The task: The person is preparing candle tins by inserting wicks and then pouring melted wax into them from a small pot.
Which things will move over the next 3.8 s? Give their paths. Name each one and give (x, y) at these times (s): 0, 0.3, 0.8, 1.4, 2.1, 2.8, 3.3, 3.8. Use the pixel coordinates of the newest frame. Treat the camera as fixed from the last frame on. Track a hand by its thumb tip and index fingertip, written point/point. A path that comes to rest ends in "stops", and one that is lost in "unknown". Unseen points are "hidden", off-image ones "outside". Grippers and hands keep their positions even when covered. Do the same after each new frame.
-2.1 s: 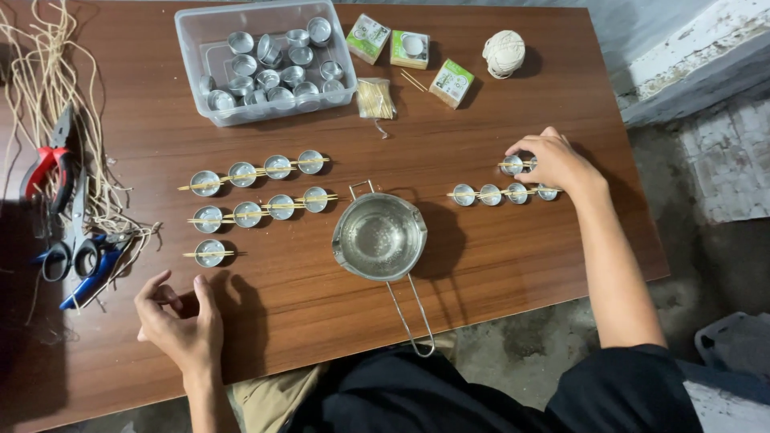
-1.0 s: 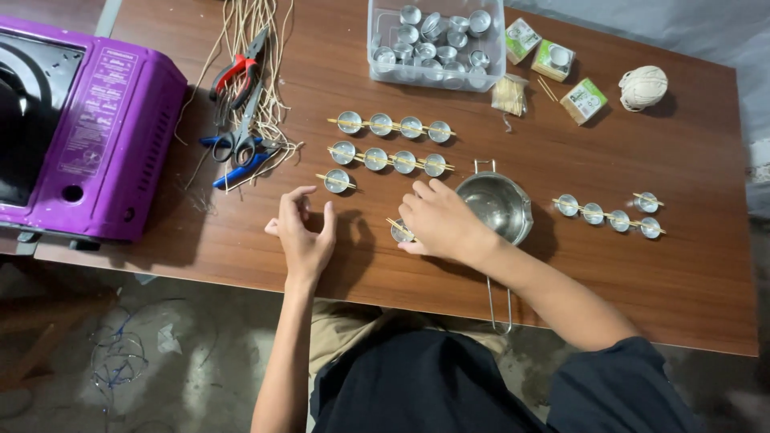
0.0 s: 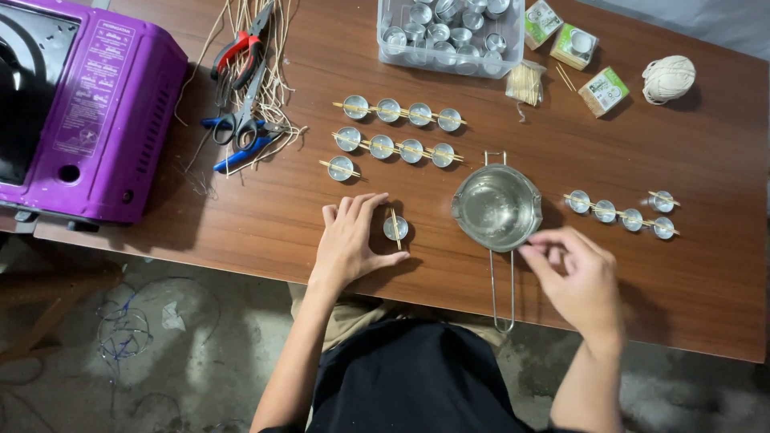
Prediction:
small steel pouring pot with wire handle: (497, 208) (497, 208) (494, 209) (491, 213) (468, 215) (462, 214) stops
right hand: (523, 253)/(529, 243) (508, 269)/(479, 270) (494, 268)/(473, 267) (475, 277)/(476, 273) (458, 281)/(458, 277) (452, 281)/(453, 276) stops

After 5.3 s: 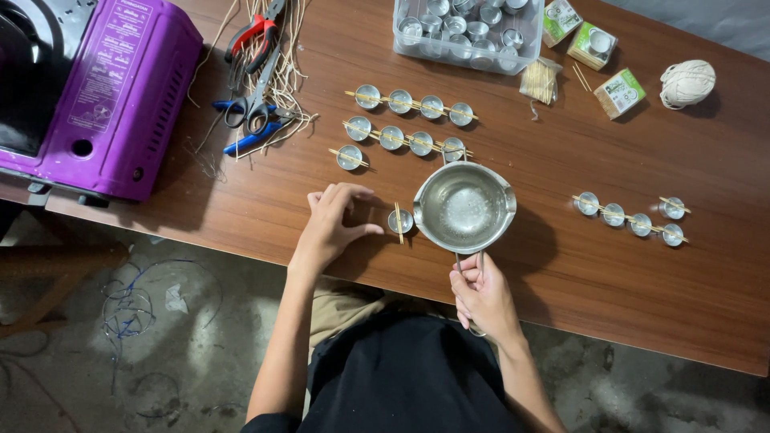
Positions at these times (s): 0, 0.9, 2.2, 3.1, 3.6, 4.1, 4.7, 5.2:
small steel pouring pot with wire handle: (464, 207) (464, 209) (464, 210) (476, 211) (502, 215) (507, 210) stops
tealight tin with wick and toothpicks: (401, 221) (401, 221) (401, 221) (399, 219) (391, 189) (392, 173) (390, 167) (387, 165)
left hand: (383, 237)/(371, 195) (380, 226)/(373, 200) (388, 243)/(382, 202) (392, 236)/(384, 190) (392, 205)/(359, 185) (401, 185)/(354, 175) (400, 177)/(351, 169) (398, 176)/(349, 170)
right hand: (453, 274)/(455, 269) (453, 277)/(454, 271) (455, 279)/(456, 273) (468, 277)/(468, 271) (490, 277)/(490, 271) (495, 272)/(503, 277) stops

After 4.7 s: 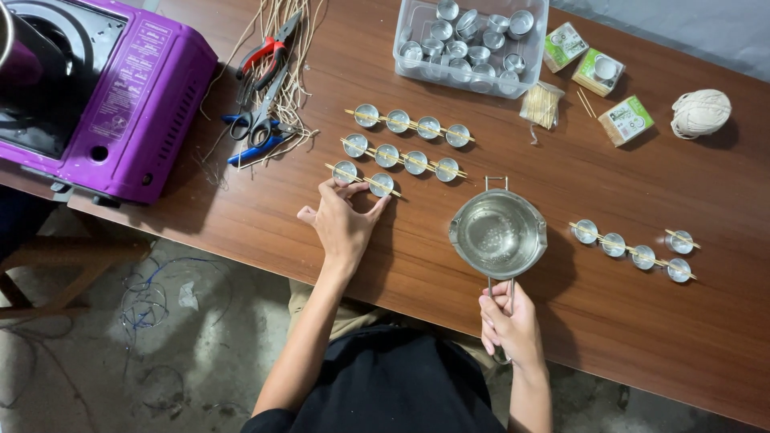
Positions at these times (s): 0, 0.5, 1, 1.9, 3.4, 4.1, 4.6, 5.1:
small steel pouring pot with wire handle: (498, 233) (499, 234) (500, 235) (516, 218) (540, 190) stops
tealight tin with wick and toothpicks: (681, 242) (681, 242) (681, 242) (681, 242) (690, 241) (694, 220) (487, 237) (433, 244)
left hand: (391, 196)/(343, 186) (389, 195)/(341, 187) (390, 199)/(341, 189) (401, 226)/(389, 226) (399, 225)/(389, 230) (402, 225)/(391, 228) (398, 231)/(387, 227) (409, 266)/(407, 217)
right hand: (481, 295)/(488, 301) (481, 296)/(489, 301) (483, 296)/(490, 300) (495, 276)/(495, 277) (689, 246)/(714, 230) (682, 229)/(702, 217) (472, 255)/(489, 231) (414, 247)/(449, 247)

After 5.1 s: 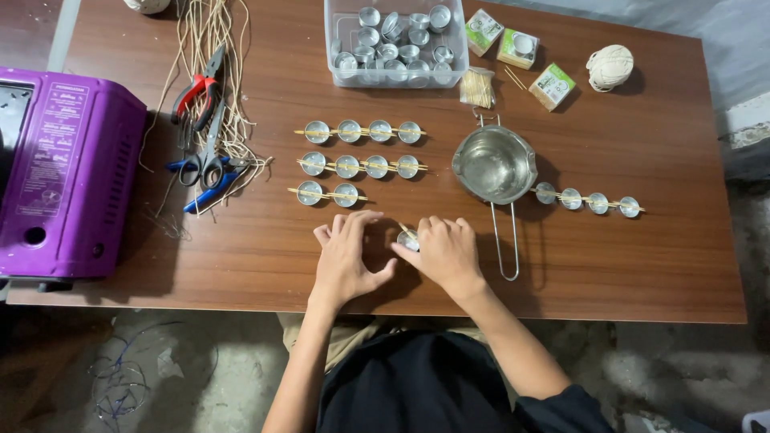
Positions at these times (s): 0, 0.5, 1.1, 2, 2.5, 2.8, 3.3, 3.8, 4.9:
small steel pouring pot with wire handle: (494, 165) (494, 165) (494, 165) (494, 165) (494, 165) (489, 166) (491, 186) (476, 218) (464, 218)
left hand: (393, 267)/(379, 220) (399, 260)/(390, 229) (401, 258)/(394, 222) (406, 266)/(395, 206) (408, 276)/(394, 204) (407, 275)/(390, 204) (402, 267)/(383, 208) (401, 264)/(384, 205) (409, 267)/(388, 200)
right hand: (392, 247)/(426, 238) (413, 269)/(422, 255) (415, 261)/(418, 256) (512, 245)/(514, 239) (496, 233)/(484, 228) (493, 218)/(480, 217) (489, 242)/(485, 239) (478, 280)/(475, 277) (469, 282)/(467, 279)

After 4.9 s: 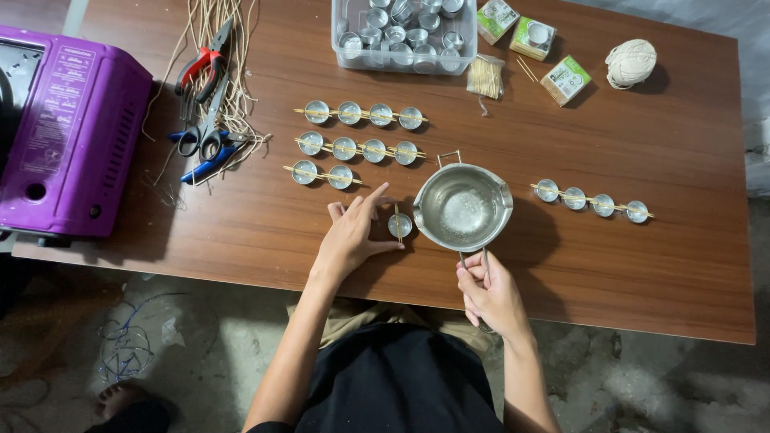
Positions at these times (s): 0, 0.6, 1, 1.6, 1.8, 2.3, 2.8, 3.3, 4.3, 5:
small steel pouring pot with wire handle: (463, 208) (461, 206) (458, 203) (459, 204) (458, 205) (458, 205) (464, 203) (482, 198) (492, 196) (492, 196)
tealight tin with wick and toothpicks: (399, 225) (400, 224) (399, 223) (398, 222) (398, 222) (398, 222) (398, 223) (397, 223) (390, 206) (390, 206)
left hand: (402, 252)/(386, 183) (404, 250)/(386, 183) (403, 248)/(384, 179) (401, 252)/(383, 180) (399, 251)/(383, 181) (399, 251)/(382, 182) (397, 248)/(374, 182) (395, 243)/(378, 182) (381, 228)/(339, 177) (309, 203)/(280, 175)
right hand: (462, 272)/(460, 270) (460, 272)/(458, 268) (456, 270)/(454, 266) (458, 271)/(457, 267) (458, 272)/(456, 268) (457, 270)/(455, 266) (462, 268)/(462, 264) (476, 258)/(475, 257) (491, 254)/(522, 247) (393, 230)/(414, 202)

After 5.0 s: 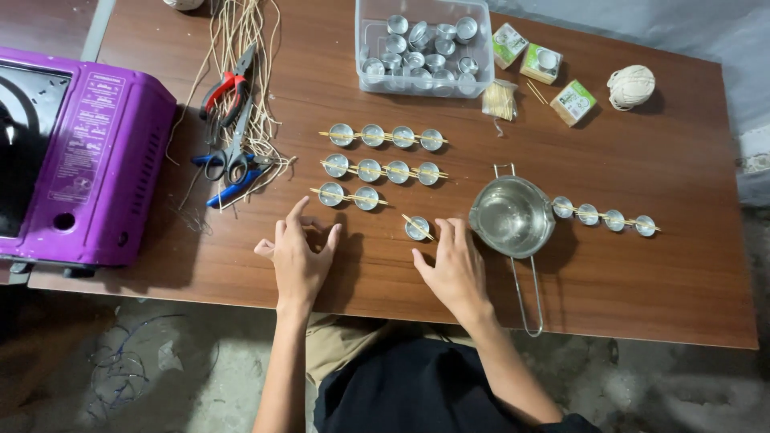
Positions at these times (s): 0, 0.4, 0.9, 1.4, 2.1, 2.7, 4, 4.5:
tealight tin with wick and toothpicks: (417, 229) (417, 216) (406, 201) stops
left hand: (333, 228)/(305, 201) (331, 226)/(301, 197) (331, 226)/(301, 197) (328, 226)/(301, 199) (327, 226)/(303, 201) (408, 235)/(390, 191) (337, 218)/(292, 169) (343, 227)/(290, 171)
right hand: (417, 252)/(437, 224) (414, 231)/(425, 211) (407, 215)/(419, 190) (403, 215)/(414, 190) (520, 267)/(520, 253) (569, 230)/(581, 197) (539, 181)/(544, 154) (420, 216)/(431, 189)

